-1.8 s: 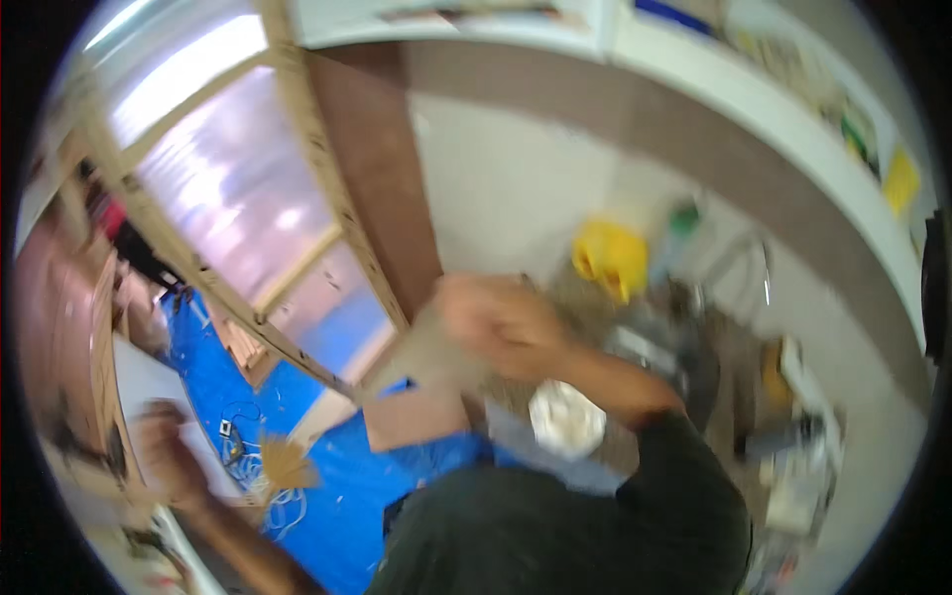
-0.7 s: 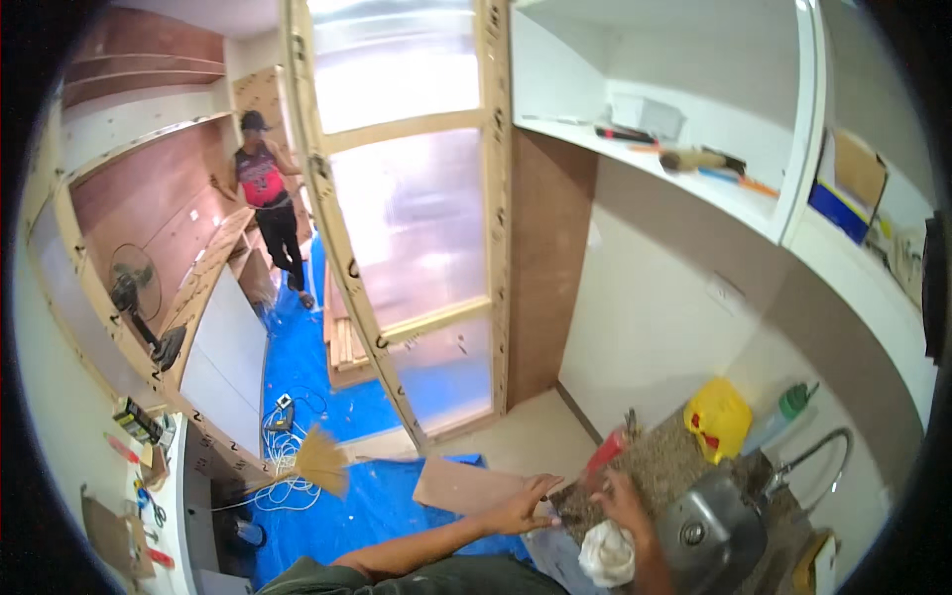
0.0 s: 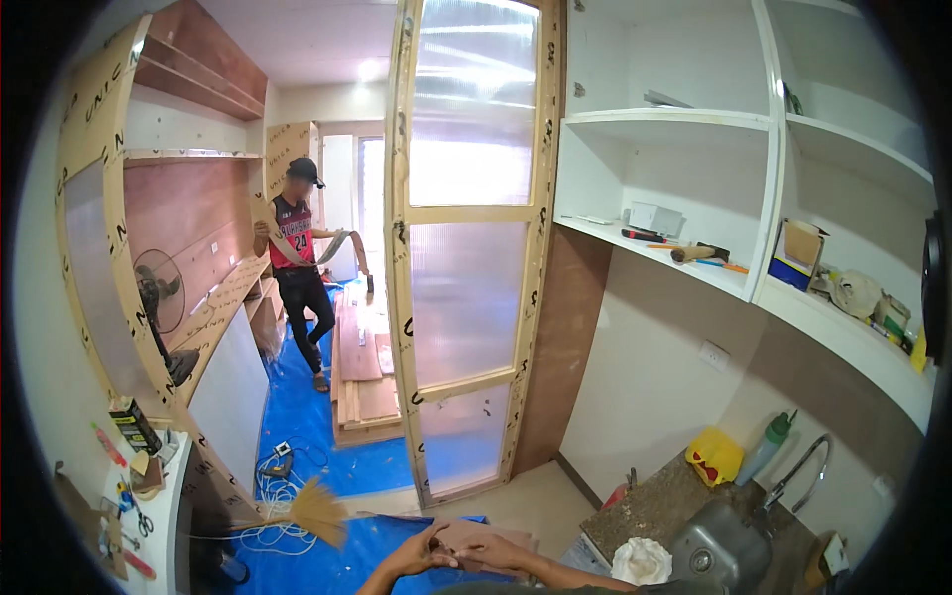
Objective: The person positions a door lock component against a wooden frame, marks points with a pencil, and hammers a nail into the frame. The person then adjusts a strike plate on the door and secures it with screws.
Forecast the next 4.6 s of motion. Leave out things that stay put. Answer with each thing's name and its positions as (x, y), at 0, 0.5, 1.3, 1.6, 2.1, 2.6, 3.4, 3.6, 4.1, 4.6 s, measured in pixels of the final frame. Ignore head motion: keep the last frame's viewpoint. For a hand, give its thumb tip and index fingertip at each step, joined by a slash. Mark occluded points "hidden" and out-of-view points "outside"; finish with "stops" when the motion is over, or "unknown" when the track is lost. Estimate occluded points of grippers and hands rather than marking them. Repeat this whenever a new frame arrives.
small wooden hand plane: (445, 553) (381, 576) (415, 592) (426, 581) (425, 586) (413, 579) (409, 578) (415, 573) (413, 579) (406, 565)
left hand: (457, 565)/(447, 526) (387, 576)/(368, 552) outside/(415, 558) (421, 588)/(427, 548) (420, 594)/(428, 555) (411, 592)/(415, 549) (407, 592)/(418, 554) (413, 584)/(421, 545) outside/(428, 554) (407, 581)/(412, 541)
right hand: (459, 554)/(457, 556) (481, 502)/(471, 502) outside (433, 581)/(431, 582) outside/(427, 590) (427, 585)/(423, 582) (421, 582)/(415, 581) (426, 580)/(423, 578) (421, 594)/(419, 590) (422, 575)/(418, 566)

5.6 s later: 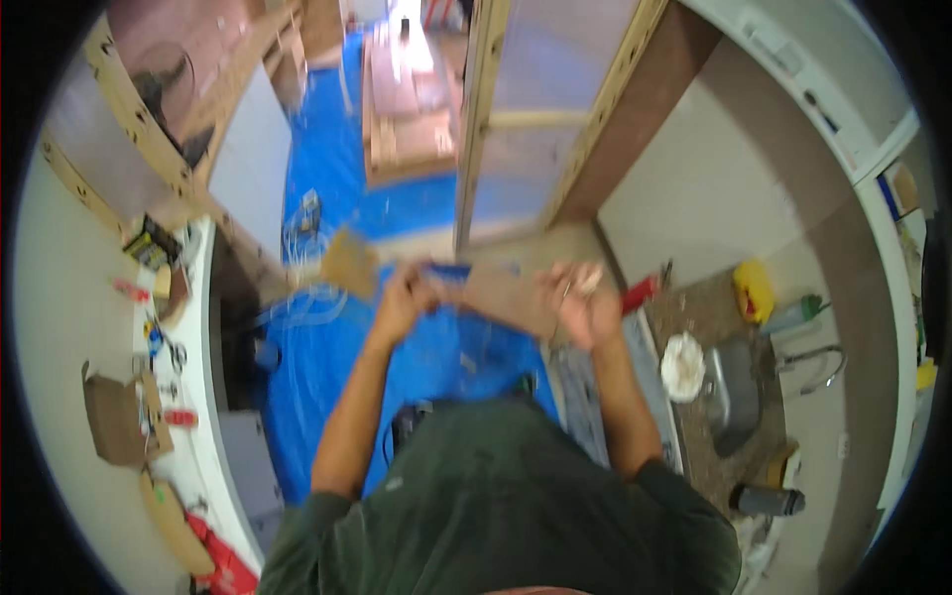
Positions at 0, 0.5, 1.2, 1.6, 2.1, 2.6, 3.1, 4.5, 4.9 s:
small wooden hand plane: (439, 290) (493, 292) (548, 312) (550, 273) (527, 293) (505, 215) (470, 227) outside outside
left hand: (440, 290)/(433, 264) (494, 329)/(475, 239) (503, 270)/(567, 279) (526, 268)/(540, 256) (527, 284)/(532, 288) (510, 221)/(509, 220) (474, 225)/(474, 227) outside outside
right hand: (582, 279)/(575, 275) (503, 313)/(502, 282) (544, 317)/(537, 313) (569, 312)/(562, 311) (598, 271)/(592, 267) (603, 91)/(605, 90) outside outside outside

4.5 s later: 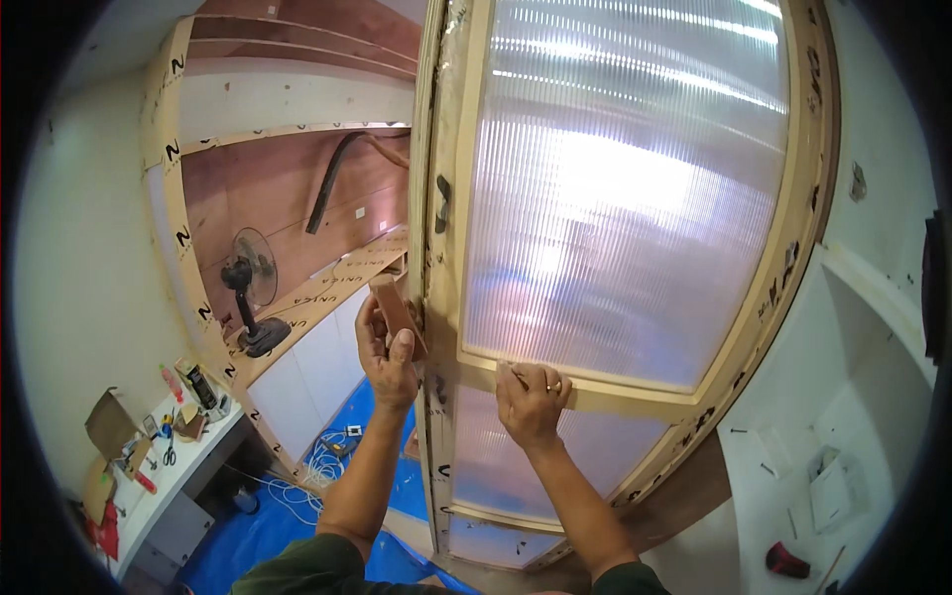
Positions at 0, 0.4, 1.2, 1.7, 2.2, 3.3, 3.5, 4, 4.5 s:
small wooden hand plane: (397, 315) (457, 361) (453, 325) (457, 190) outside hidden hidden (360, 386) (445, 460)
left hand: (406, 334)/(376, 295) (476, 378)/(442, 340) (470, 336)/(442, 306) (474, 210)/(452, 164) (495, 7)/outside outside outside (372, 400)/(335, 371) (453, 481)/(430, 446)
right hand: (500, 379)/(502, 365) (508, 390)/(502, 368) (501, 387)/(496, 368) (501, 390)/(496, 372) (497, 393)/(493, 374) (500, 399)/(496, 380) (499, 397)/(496, 382) (501, 389)/(493, 372) (513, 394)/(507, 373)

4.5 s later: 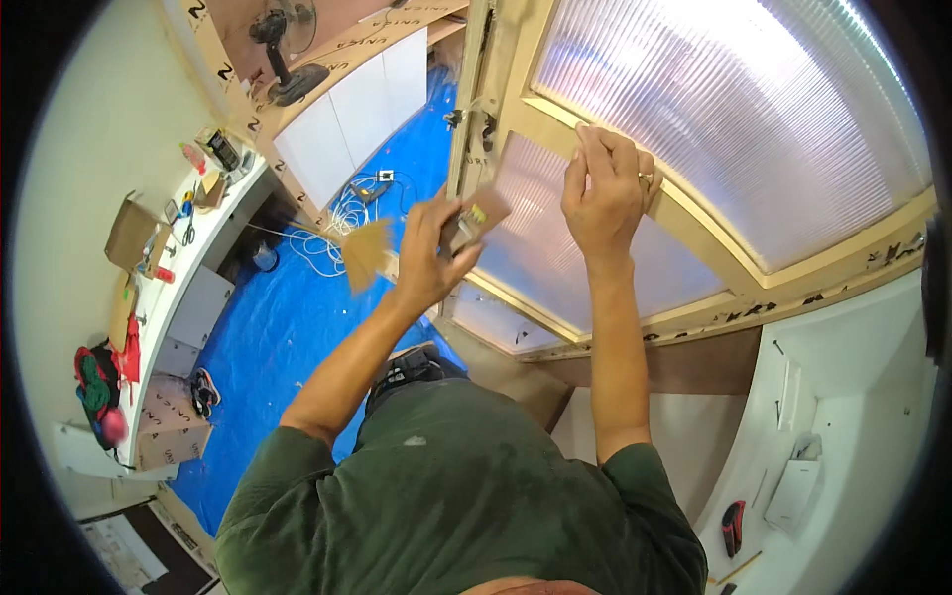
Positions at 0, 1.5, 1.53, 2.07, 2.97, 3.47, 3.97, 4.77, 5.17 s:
small wooden hand plane: (472, 222) outside outside hidden hidden hidden hidden (512, 121) (511, 118)
left hand: (475, 249)/(457, 200) (561, 21)/outside (567, 7)/outside unknown
right hand: (578, 161)/(578, 134) (567, 154)/(556, 121) (566, 155)/(556, 120) (564, 151)/(554, 115) (556, 159)/(549, 127) (559, 167)/(557, 134) (568, 161)/(564, 131) stops

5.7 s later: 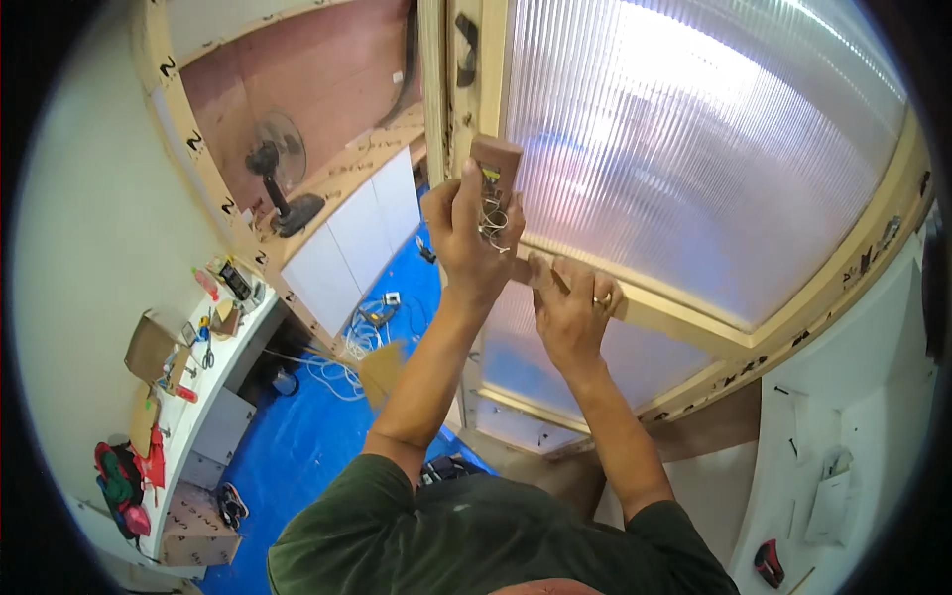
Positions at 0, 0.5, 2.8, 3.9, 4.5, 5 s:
small wooden hand plane: (492, 189) outside hidden (445, 393) (462, 383) (502, 386)
left hand: (508, 200)/(468, 159) outside unknown
right hand: (545, 279)/(534, 257) (539, 277)/(530, 249) (531, 291)/(537, 258) (474, 391)/(478, 378) (480, 396)/(480, 368) (551, 347)/(555, 348)

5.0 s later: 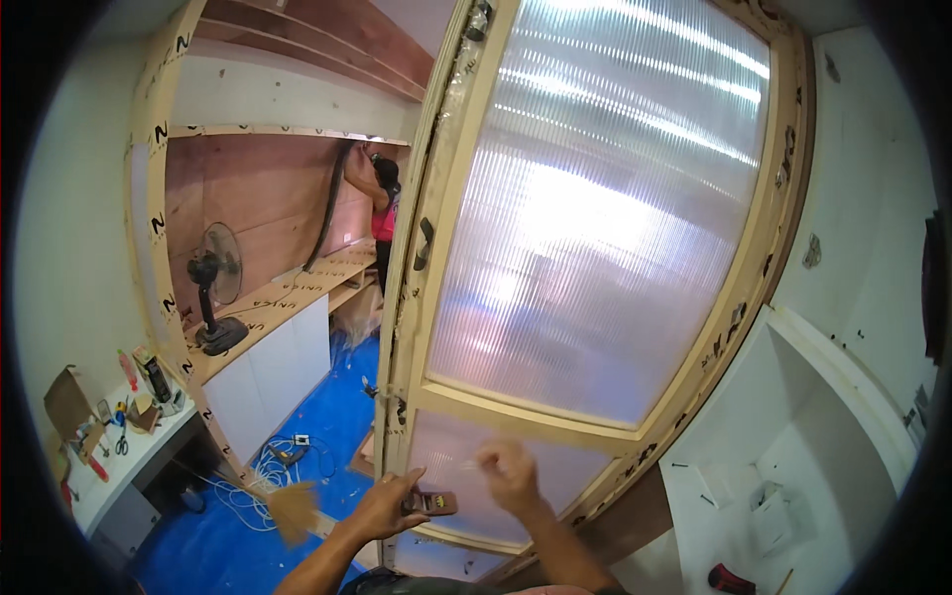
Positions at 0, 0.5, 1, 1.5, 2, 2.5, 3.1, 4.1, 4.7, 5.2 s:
small wooden hand plane: (428, 503) (403, 524) (367, 502) (397, 517) (604, 546) (728, 524) (728, 532) stops
claw hammer with wooden handle: outside outside outside outside outside outside outside (709, 545) (527, 248) (527, 196)
left hand: (425, 523)/(418, 471) (409, 539)/(401, 504) (370, 515)/(359, 477) (400, 532)/(405, 505) (605, 567)/(636, 524) (724, 535)/(742, 489) outside (663, 570)/(719, 530) (541, 266)/(519, 224) (546, 205)/(523, 166)
right hand: (470, 459)/(473, 461) (467, 177)/(497, 136) (467, 166)/(499, 131) (452, 298)/(475, 268) outside unknown

